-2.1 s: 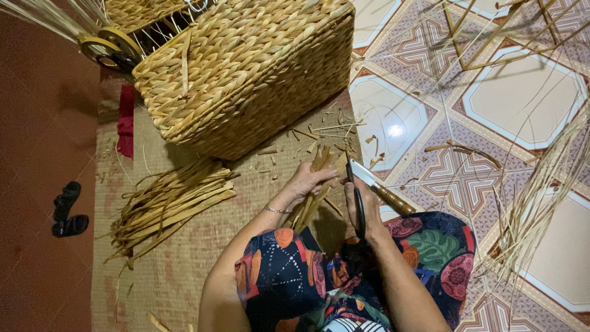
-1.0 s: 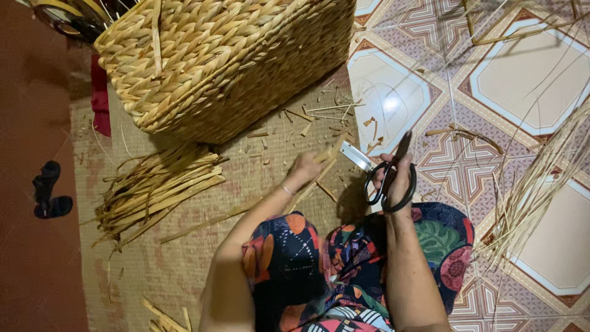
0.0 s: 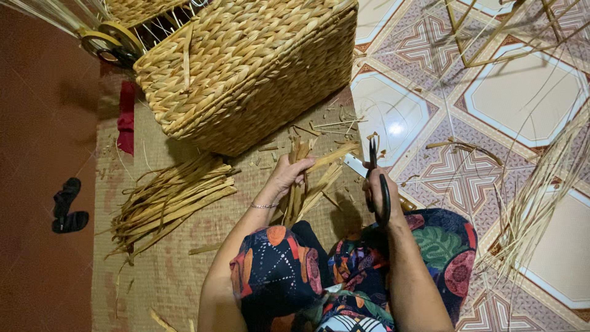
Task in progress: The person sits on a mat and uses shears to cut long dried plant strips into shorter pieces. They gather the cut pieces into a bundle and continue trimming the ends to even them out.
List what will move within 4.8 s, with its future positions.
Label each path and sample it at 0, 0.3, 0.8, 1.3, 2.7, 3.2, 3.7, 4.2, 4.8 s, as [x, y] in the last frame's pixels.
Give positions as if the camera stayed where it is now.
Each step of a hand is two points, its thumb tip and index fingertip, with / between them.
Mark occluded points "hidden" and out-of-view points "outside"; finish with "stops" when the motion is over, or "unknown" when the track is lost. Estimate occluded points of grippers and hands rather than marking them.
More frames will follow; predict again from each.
black metal shears: [378, 184] [372, 188] [366, 190] [364, 193] [354, 197] [354, 198] [410, 185] [404, 186] [381, 186]
bundle of dried plant strips: [296, 179] [292, 178] [288, 171] [291, 164] [308, 179] [310, 180] [225, 162] [262, 198] [301, 192]
left hand: [312, 161]/[315, 160] [308, 159]/[308, 159] [304, 158]/[303, 160] [307, 160]/[303, 160] [328, 163]/[326, 161] [330, 168]/[327, 169] [225, 134]/[232, 140] [308, 177]/[310, 175] [327, 179]/[322, 170]
right hand: [372, 172]/[363, 169] [361, 180]/[361, 164] [355, 187]/[362, 164] [352, 188]/[356, 174] [344, 186]/[341, 175] [345, 184]/[342, 181] [435, 168]/[401, 163] [425, 171]/[395, 167] [385, 168]/[370, 174]

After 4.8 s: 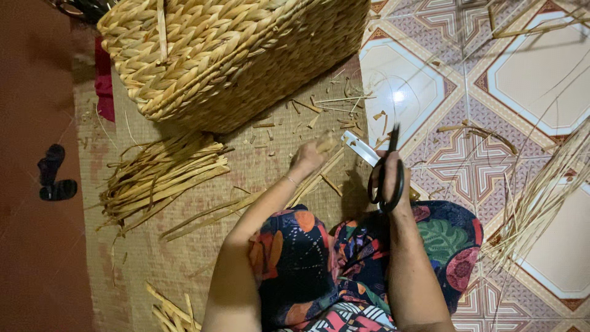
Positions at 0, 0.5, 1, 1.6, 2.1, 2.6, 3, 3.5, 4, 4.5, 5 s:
black metal shears: [389, 171] [354, 185] [350, 183] [349, 186] [347, 183] [418, 171] [396, 170] [367, 180] [365, 186] [411, 172] [393, 169]
bundle of dried plant strips: [300, 168] [307, 166] [309, 168] [307, 169] [308, 171] [280, 162] [291, 169] [313, 162] [316, 165] [282, 168] [297, 168]
left hand: [328, 154]/[323, 143] [329, 150]/[324, 149] [331, 151]/[321, 159] [328, 150]/[323, 155] [330, 153]/[325, 158] [322, 143]/[315, 136] [336, 154]/[328, 145] [336, 144]/[329, 147] [339, 151]/[332, 156] [328, 153]/[325, 141] [341, 150]/[341, 143]
right hand: [396, 152]/[377, 155] [342, 172]/[342, 162] [341, 174]/[342, 168] [339, 174]/[337, 170] [341, 172]/[339, 173] [447, 154]/[410, 147] [413, 150]/[385, 152] [359, 168]/[357, 160] [356, 170]/[351, 167] [434, 155]/[401, 151] [405, 149]/[382, 151]

